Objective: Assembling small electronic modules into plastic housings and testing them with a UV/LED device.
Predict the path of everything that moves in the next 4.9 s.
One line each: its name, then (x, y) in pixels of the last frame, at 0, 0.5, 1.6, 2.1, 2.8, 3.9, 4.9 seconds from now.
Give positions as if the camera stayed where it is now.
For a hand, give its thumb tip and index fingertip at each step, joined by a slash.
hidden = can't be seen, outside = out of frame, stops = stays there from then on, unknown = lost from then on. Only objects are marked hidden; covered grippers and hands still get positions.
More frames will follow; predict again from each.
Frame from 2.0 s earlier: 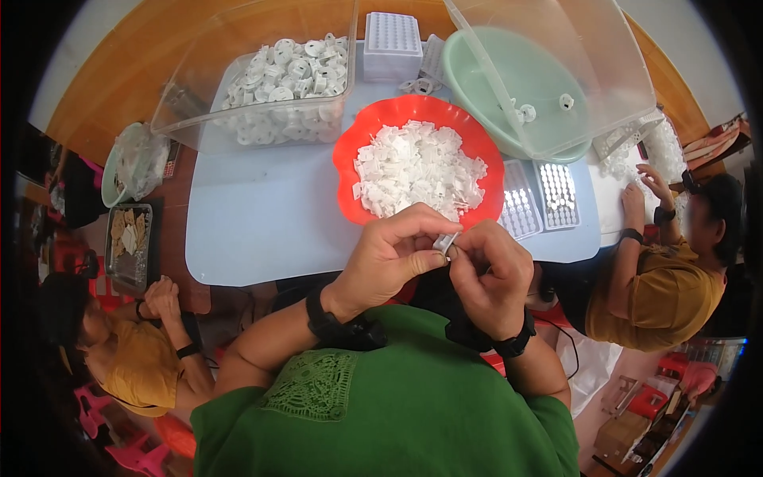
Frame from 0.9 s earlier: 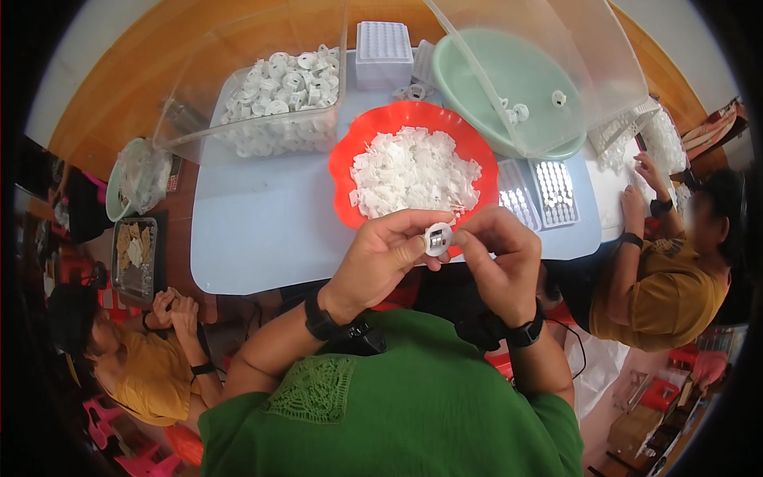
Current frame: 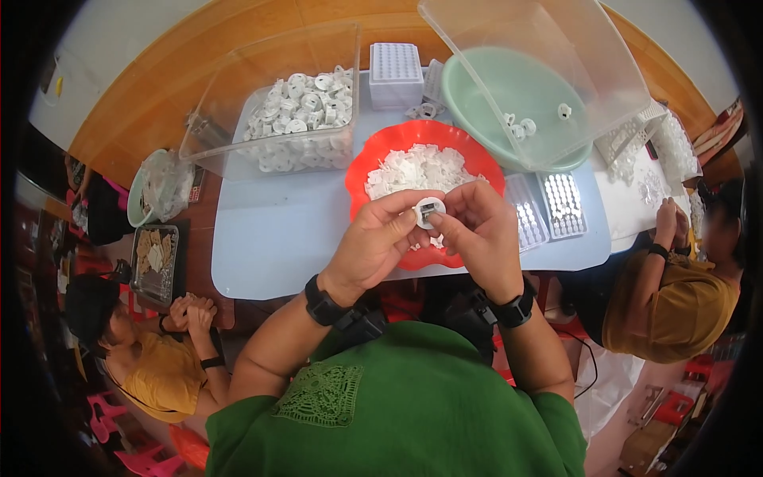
round white plastic housing with metal insert: (429, 212) (426, 211) (442, 236) (428, 224) (409, 205) (409, 195) (412, 190)
left hand: (415, 212)/(438, 195) (410, 205)/(429, 197) (435, 247)/(443, 221) (426, 227)/(430, 211) (396, 210)/(404, 197) (401, 199)/(414, 184) (411, 207)/(422, 177)
right hand: (435, 218)/(446, 207) (439, 221)/(441, 205) (448, 248)/(445, 235) (432, 233)/(431, 222) (419, 210)/(410, 199) (419, 199)/(425, 187) (423, 200)/(425, 196)

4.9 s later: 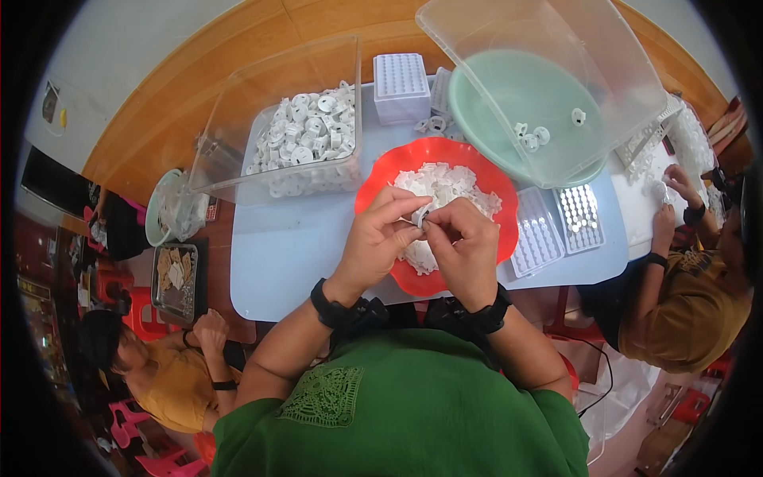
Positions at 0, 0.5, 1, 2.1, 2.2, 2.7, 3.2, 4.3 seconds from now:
round white plastic housing with metal insert: (421, 217) (425, 215) (425, 217) (434, 215) stops
left hand: (420, 234)/(431, 202) (417, 223)/(433, 201) (419, 225)/(435, 203) (430, 226)/(444, 206) (433, 224)/(446, 203) (429, 225)/(442, 202) (422, 220)/(441, 200) (443, 221)/(448, 203)
right hand: (432, 226)/(434, 223) (440, 220)/(443, 214) (439, 226)/(441, 226) (447, 220)/(450, 220) (447, 220)/(450, 220) (448, 219)/(450, 219) (454, 219)/(453, 218) (453, 222)/(455, 223)

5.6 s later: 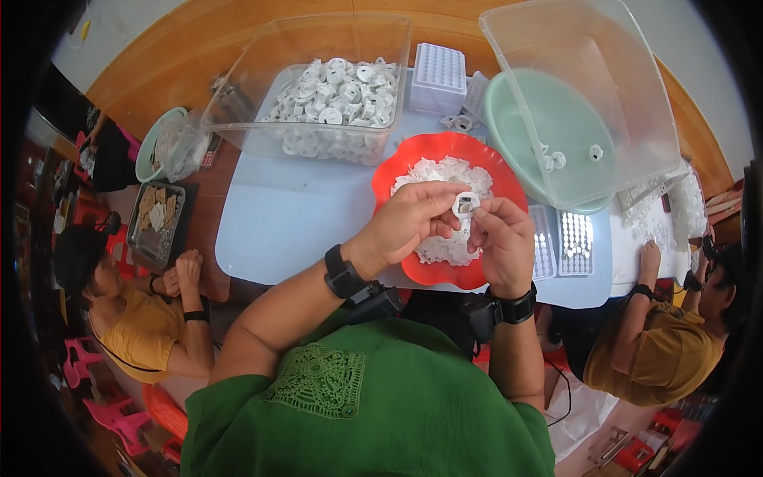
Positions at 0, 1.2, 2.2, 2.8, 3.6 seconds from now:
round white plastic housing with metal insert: (465, 205) (457, 200) (453, 205) (451, 205) (455, 187)
left hand: (448, 196)/(467, 191) (452, 212)/(468, 190) (449, 215)/(459, 192) (443, 213)/(457, 193) (441, 185)/(466, 180)
right hand: (481, 211)/(479, 210) (468, 211)/(457, 205) (465, 214)/(471, 218) (460, 212)/(469, 211) (462, 227)/(467, 221)

